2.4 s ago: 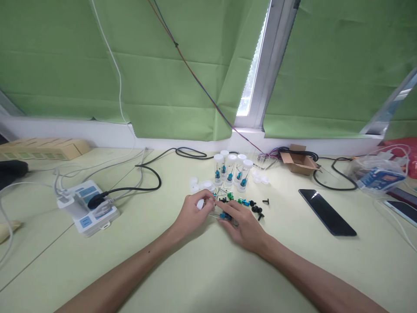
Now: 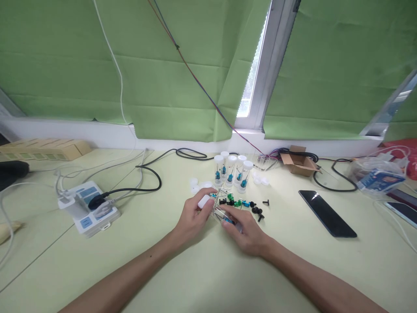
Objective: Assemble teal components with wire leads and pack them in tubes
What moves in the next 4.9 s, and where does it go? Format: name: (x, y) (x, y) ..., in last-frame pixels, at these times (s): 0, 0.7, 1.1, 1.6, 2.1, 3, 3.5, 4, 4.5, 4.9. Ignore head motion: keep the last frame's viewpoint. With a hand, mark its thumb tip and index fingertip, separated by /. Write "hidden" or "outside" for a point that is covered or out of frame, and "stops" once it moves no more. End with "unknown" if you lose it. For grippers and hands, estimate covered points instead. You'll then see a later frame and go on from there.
left hand: (213, 199)/(217, 195) (209, 198)/(213, 202) (209, 197)/(211, 208) (219, 207)/(209, 212) (218, 206)/(210, 213) (217, 204)/(208, 212) (219, 202)/(216, 203) (212, 197)/(206, 208) (209, 198)/(207, 209) (208, 198)/(208, 208)

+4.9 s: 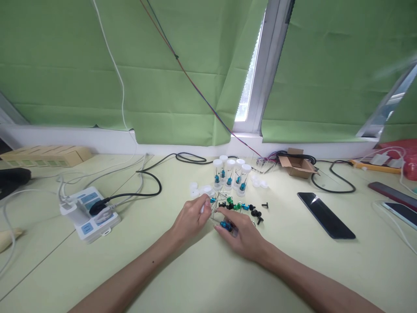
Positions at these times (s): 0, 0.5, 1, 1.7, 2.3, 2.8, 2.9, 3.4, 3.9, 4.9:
clear plastic tube with teal component: (225, 225) (225, 225) (228, 219) (226, 221) (226, 220) (259, 189) (258, 188) (256, 185) (252, 182) (252, 180)
white tube cap: (203, 209) (203, 209) (215, 197) (213, 201) (213, 200) (267, 171) (266, 170) (261, 171) (256, 169) (256, 168)
left hand: (208, 202)/(208, 211) (208, 203)/(208, 212) (218, 213)/(216, 192) (209, 206)/(218, 195) (209, 207)/(212, 193) (216, 212)/(220, 200) (217, 213)/(221, 203) (218, 214)/(223, 209) (216, 211)/(221, 206) (211, 208)/(209, 218)
right hand: (218, 228)/(215, 212) (218, 230)/(215, 213) (223, 222)/(220, 208) (223, 228)/(216, 217) (224, 228)/(220, 213) (254, 188)/(259, 184) (255, 186)/(260, 182) (251, 189)/(256, 184) (249, 190)/(254, 183) (253, 188)/(253, 189)

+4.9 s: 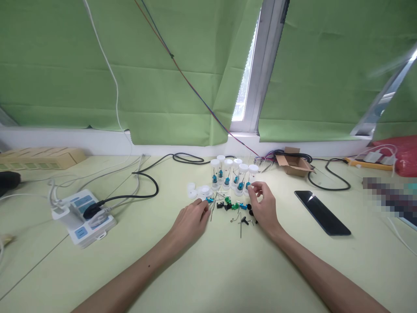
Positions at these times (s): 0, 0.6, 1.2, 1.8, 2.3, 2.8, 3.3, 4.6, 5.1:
thin metal rod: (212, 211) (212, 211) (212, 211) (212, 211) (212, 211) (212, 211) (212, 211) (225, 212) (226, 213)
left hand: (209, 209)/(207, 218) (210, 209)/(206, 219) (202, 218)/(203, 222) (203, 211)/(203, 218) (205, 211)/(204, 217) (206, 208)/(206, 215) (208, 205)/(208, 212) (222, 217)/(222, 218) (221, 218)/(223, 222)
right hand: (251, 187)/(251, 188) (243, 193)/(244, 198) (243, 193)/(244, 197) (242, 194)/(243, 198) (243, 194)/(243, 198) (243, 193)/(243, 197) (241, 195)/(238, 195) (235, 202)/(233, 209) (235, 203)/(233, 210)

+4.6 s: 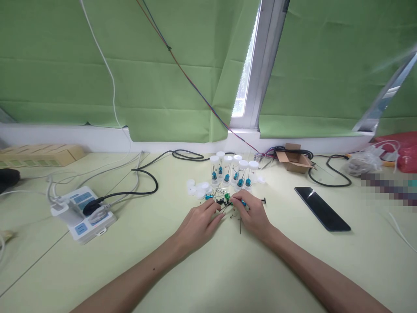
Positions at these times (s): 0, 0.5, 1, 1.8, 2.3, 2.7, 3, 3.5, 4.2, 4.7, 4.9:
left hand: (221, 213)/(221, 214) (220, 214)/(222, 218) (219, 212)/(221, 217) (218, 211)/(217, 219) (218, 211)/(217, 217) (217, 211)/(215, 219) (217, 210)/(214, 221) stops
right hand: (234, 199)/(232, 205) (234, 200)/(232, 206) (238, 196)/(237, 203) stops

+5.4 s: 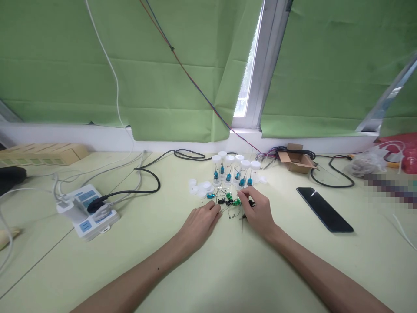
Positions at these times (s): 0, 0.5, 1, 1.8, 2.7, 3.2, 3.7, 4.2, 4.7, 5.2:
teal component with wire lead: (211, 196) (211, 196) (209, 200) (217, 203) (218, 204) (218, 204) (221, 208) (225, 212) (222, 208) (218, 203)
left hand: (221, 212)/(216, 221) (215, 204)/(216, 204) (212, 201)/(214, 202) (218, 205)/(221, 204) (219, 206)/(221, 205) (219, 207)/(222, 204) (224, 211)/(227, 204) (230, 215)/(233, 209) (228, 210)/(228, 208) (225, 203)/(223, 201)
right hand: (242, 193)/(240, 200) (241, 193)/(239, 201) (238, 194)/(236, 200) (240, 194)/(236, 195) (239, 195)/(235, 197) (240, 193)/(236, 194) (239, 194)/(236, 196) (236, 198)/(231, 195) (240, 194)/(237, 182) (234, 204)/(232, 208)

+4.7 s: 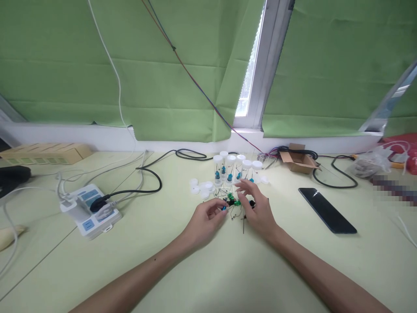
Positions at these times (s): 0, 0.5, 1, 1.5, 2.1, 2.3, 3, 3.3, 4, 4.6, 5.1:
teal component with wire lead: (223, 208) (220, 203) (222, 205) (225, 209) (226, 211) (226, 213) (221, 218) (222, 217) (226, 215) stops
left hand: (230, 210)/(230, 208) (226, 203)/(225, 201) (230, 208)/(229, 203) (232, 212)/(231, 209) (234, 214)/(231, 212) (234, 216)/(230, 215) (233, 220)/(225, 220) (234, 220)/(228, 219) (236, 219)/(234, 217) stops
right hand: (241, 194)/(239, 182) (235, 204)/(234, 208) (235, 212)/(234, 216) (236, 211)/(236, 217) (236, 203)/(236, 208) (235, 203)/(235, 208) (233, 207)/(231, 211) (232, 207)/(230, 211) (230, 207)/(230, 214) (229, 210)/(228, 215) (228, 210)/(227, 216)

